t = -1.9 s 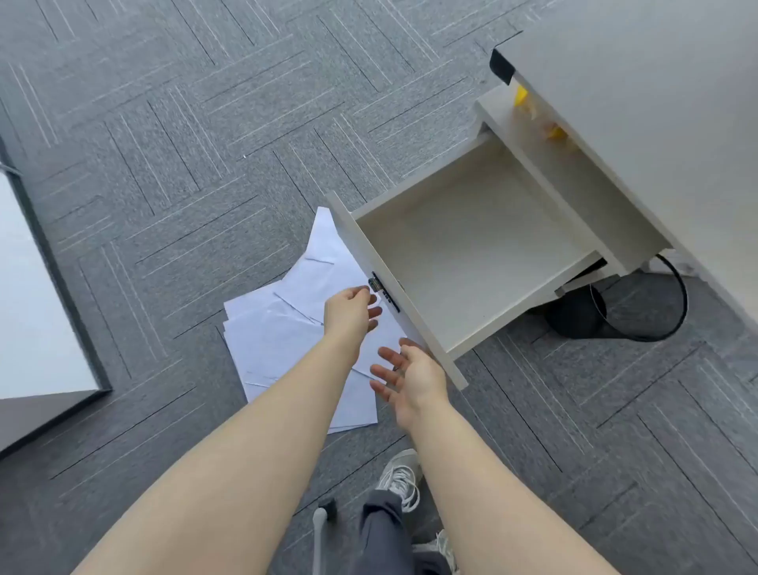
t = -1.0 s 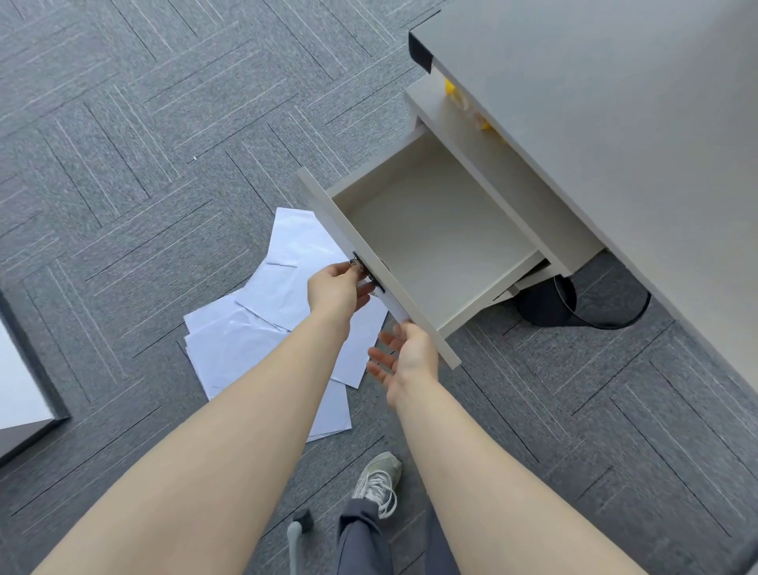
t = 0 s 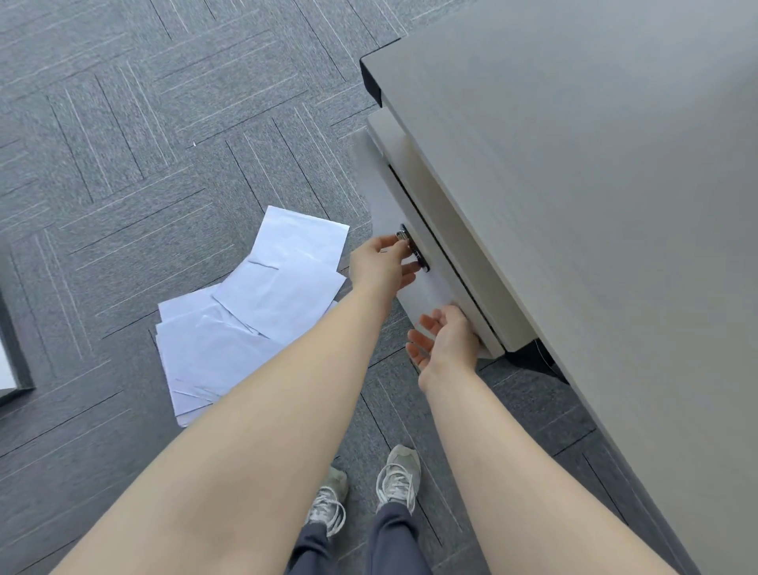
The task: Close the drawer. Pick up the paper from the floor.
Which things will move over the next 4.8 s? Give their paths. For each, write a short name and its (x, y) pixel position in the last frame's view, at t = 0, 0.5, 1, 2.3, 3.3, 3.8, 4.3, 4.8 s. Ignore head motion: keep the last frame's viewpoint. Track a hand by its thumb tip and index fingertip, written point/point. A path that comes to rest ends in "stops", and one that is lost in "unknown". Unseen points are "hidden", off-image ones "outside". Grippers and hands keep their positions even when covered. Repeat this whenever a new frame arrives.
stack of white paper: (213, 350) (213, 350) (213, 350) (213, 350) (213, 350) (213, 350) (228, 374) (232, 368)
left hand: (406, 242)/(403, 240) (417, 237)/(413, 233) (417, 240)/(414, 230) (394, 244)/(392, 255) (151, 426)/(170, 425) (197, 402)/(205, 403) (222, 401)/(215, 406) (221, 391)/(220, 398)
right hand: (442, 309)/(430, 316) (452, 302)/(440, 307) (454, 303)/(441, 306) (433, 304)/(424, 294) (187, 394)/(178, 391) (233, 368)/(230, 365) (251, 352)/(254, 340) (252, 349)/(256, 341)

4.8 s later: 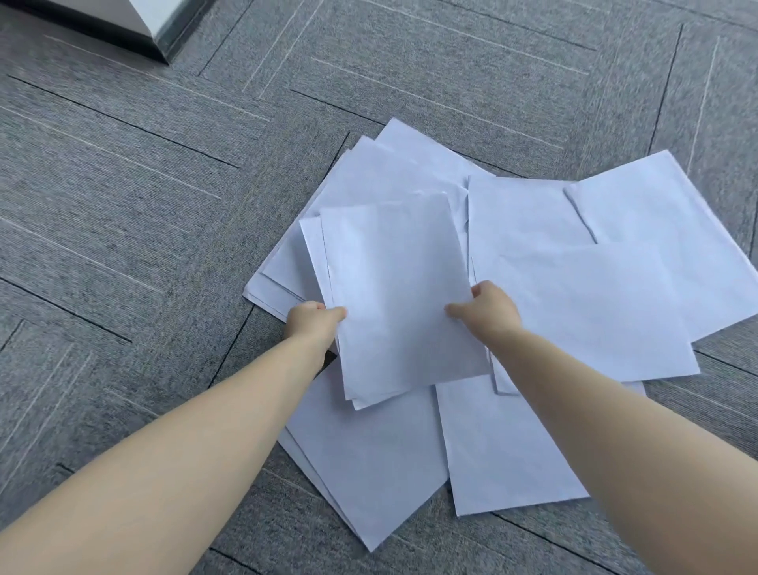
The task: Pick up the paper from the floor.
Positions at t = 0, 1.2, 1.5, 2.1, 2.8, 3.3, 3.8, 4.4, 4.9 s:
stack of white paper: (397, 299) (422, 252) (407, 257) (375, 277) (339, 274) (351, 276) (347, 286) (355, 296) (373, 306)
white paper sheets: (326, 196) (321, 237) (306, 240) (329, 178) hidden hidden hidden hidden hidden
white paper sheets: (589, 314) (589, 314) (589, 314) (589, 314) (596, 311) (564, 284) (543, 260) (377, 292) (391, 312)
left hand: (343, 310)/(334, 319) (310, 277)/(299, 275) (298, 285)/(302, 274) (329, 306)/(327, 289) (289, 315)/(286, 300) (302, 318)/(299, 304) (300, 327)/(299, 312) (230, 292)/(294, 319) (321, 357)/(314, 336)
right hand: (452, 307)/(465, 302) (468, 284)/(465, 278) (450, 287)/(448, 282) (422, 300)/(417, 298) (515, 318)/(519, 293) (466, 287)/(502, 257) (486, 276)/(474, 258) (381, 365)/(340, 350) (372, 358)/(365, 336)

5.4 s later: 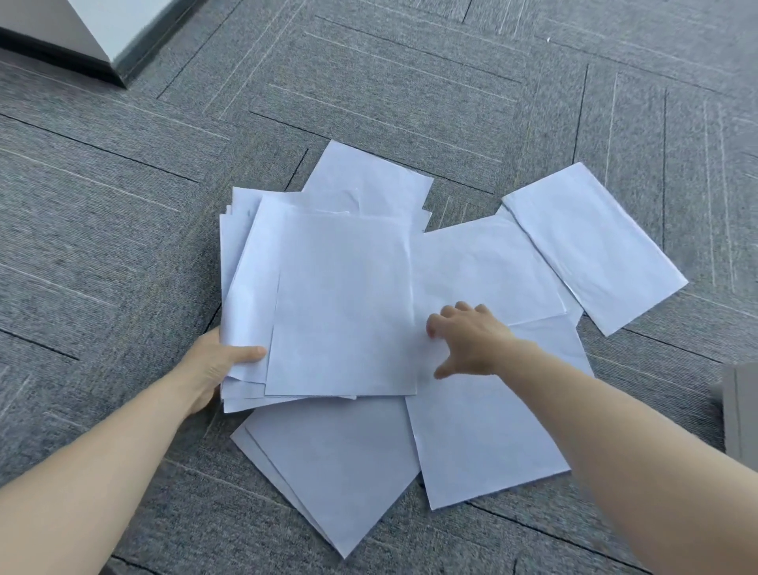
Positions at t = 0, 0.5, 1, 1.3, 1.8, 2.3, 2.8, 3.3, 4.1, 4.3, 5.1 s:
stack of white paper: (322, 301) (312, 306) (310, 308) (307, 309) (308, 299) (282, 299) (253, 293) (238, 287) (234, 273) (241, 276) (279, 284)
white paper sheets: (341, 303) (331, 306) (327, 305) (327, 306) (326, 291) (296, 263) (263, 234) (243, 226) (245, 215) (255, 217) (277, 192)
white paper sheets: (497, 421) (476, 328) (441, 292) (444, 287) (434, 314) (417, 319) (364, 280) (344, 272) (473, 220) (507, 227) (457, 203)
white paper sheets: (373, 184) (373, 184) (373, 184) (373, 184) (373, 184) (373, 184) (373, 184) (360, 164) (520, 49) (550, 47) (460, 18)
left hand: (268, 357)/(261, 327) (255, 360)/(248, 334) (251, 361)/(245, 336) (249, 355)/(245, 334) (272, 343)/(259, 324) (248, 348)/(244, 327) (221, 352)/(216, 332) (208, 350)/(202, 331) (210, 342)/(202, 324) (215, 341)/(208, 323) (268, 346)/(264, 325)
right hand: (434, 372)/(432, 336) (434, 272)/(428, 275) (408, 252)/(403, 248) (415, 253)/(408, 254) (415, 257)/(412, 261) (460, 255)/(448, 254) (426, 245)/(419, 242) (400, 242)/(398, 240) (534, 177)/(532, 185) (545, 184)/(547, 179) (470, 182)/(460, 169)

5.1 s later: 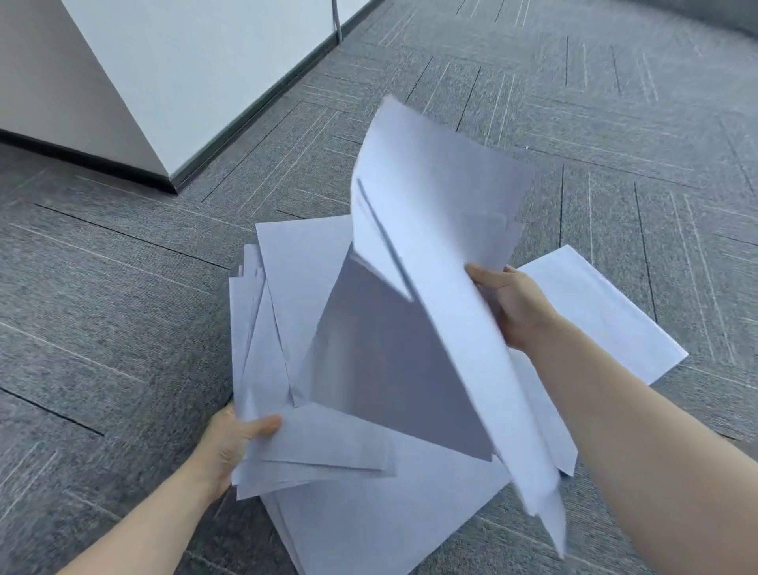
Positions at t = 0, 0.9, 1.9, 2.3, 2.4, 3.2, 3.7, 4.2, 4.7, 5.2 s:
stack of white paper: (296, 362) (395, 397) (325, 394) (322, 395) (323, 395) (369, 388) (405, 369) (402, 368) (393, 367) (379, 376)
white paper sheets: (444, 308) (398, 403) (330, 406) (334, 407) (335, 407) (372, 399) (409, 380) (404, 381) (395, 378) (381, 386)
white paper sheets: (373, 510) (373, 510) (411, 518) (403, 518) (402, 517) (544, 332) (553, 330) (560, 328) (547, 333) (543, 332)
white paper sheets: (604, 311) (604, 311) (604, 311) (604, 311) (604, 311) (604, 311) (604, 311) (733, 274) (682, 304) (671, 300)
white paper sheet: (547, 415) (547, 415) (547, 415) (547, 415) (547, 415) (547, 415) (547, 415) (547, 415) (547, 415) (582, 396)
left hand: (284, 421)/(280, 401) (320, 418)/(333, 408) (274, 412)/(274, 397) (273, 411)/(273, 395) (273, 410)/(270, 394) (325, 396)/(326, 382) (367, 375)/(365, 360) (364, 377)/(365, 362) (355, 377)/(357, 364) (343, 385)/(343, 369)
right hand: (465, 273)/(456, 261) (444, 363)/(434, 347) (435, 416)/(461, 389) (440, 410)/(440, 406) (435, 407)/(434, 395) (589, 369)/(585, 370) unknown

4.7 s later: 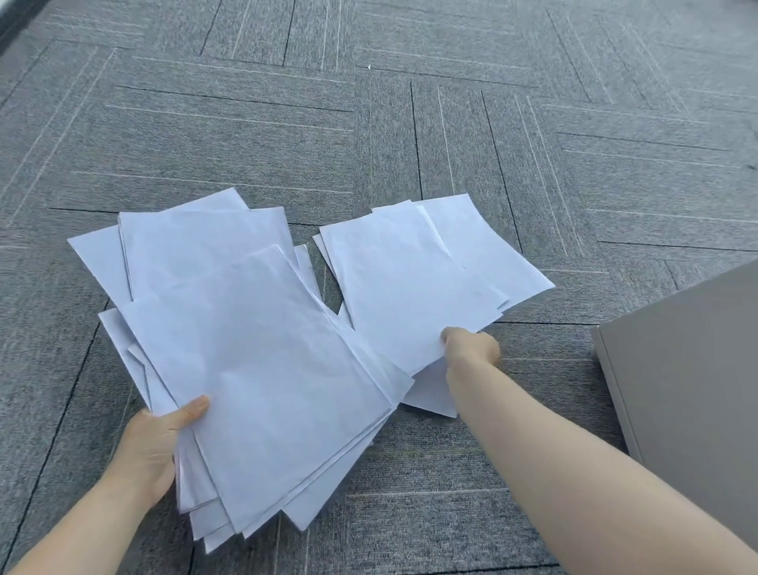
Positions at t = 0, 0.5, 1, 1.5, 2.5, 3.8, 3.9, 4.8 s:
stack of white paper: (255, 370) (241, 385) (222, 419) (257, 402) (244, 409) (245, 411) (243, 399) hidden
white paper sheets: (261, 382) (247, 396) (227, 425) hidden hidden hidden hidden hidden
white paper sheets: (405, 285) (400, 285) (397, 233) (264, 344) (224, 408) hidden hidden hidden
white paper sheets: (480, 247) (471, 243) (472, 139) (306, 238) (273, 295) hidden hidden hidden
white paper sheet: (426, 389) (403, 389) (336, 334) (204, 502) hidden hidden hidden hidden
left hand: (207, 400)/(206, 384) (192, 415)/(190, 395) (165, 444)/(165, 423) (163, 427)/(182, 423) (197, 463)/(202, 433) (196, 441)/(192, 421) (195, 434)/(191, 415) unknown
right hand: (443, 336)/(450, 343) (449, 338)/(450, 334) (466, 271)/(473, 268) (344, 356)/(346, 334) (342, 316)/(358, 296) (302, 346)/(324, 340) (299, 340)/(325, 325) unknown

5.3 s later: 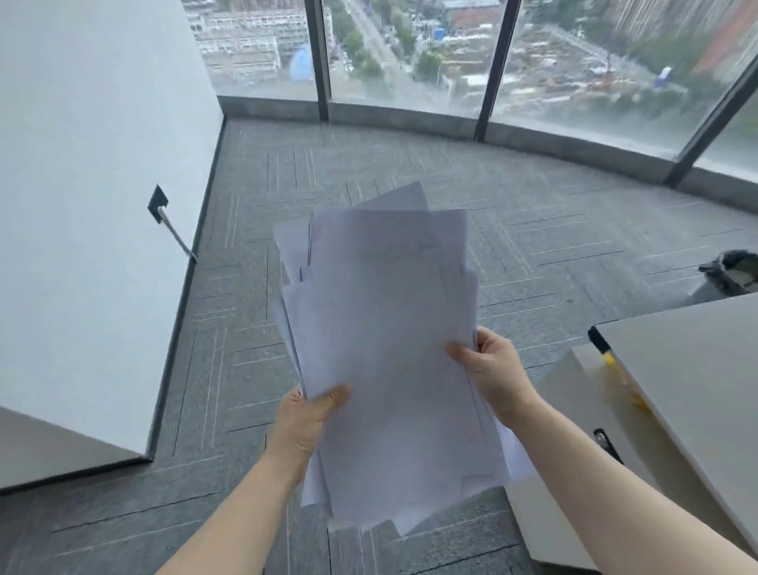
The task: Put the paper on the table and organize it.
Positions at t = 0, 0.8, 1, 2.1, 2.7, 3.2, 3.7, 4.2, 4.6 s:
stack of white paper: (391, 368) outside outside outside outside outside outside outside outside
left hand: (350, 392)/(349, 379) outside outside outside outside outside outside outside outside
right hand: (444, 348)/(439, 341) outside outside unknown

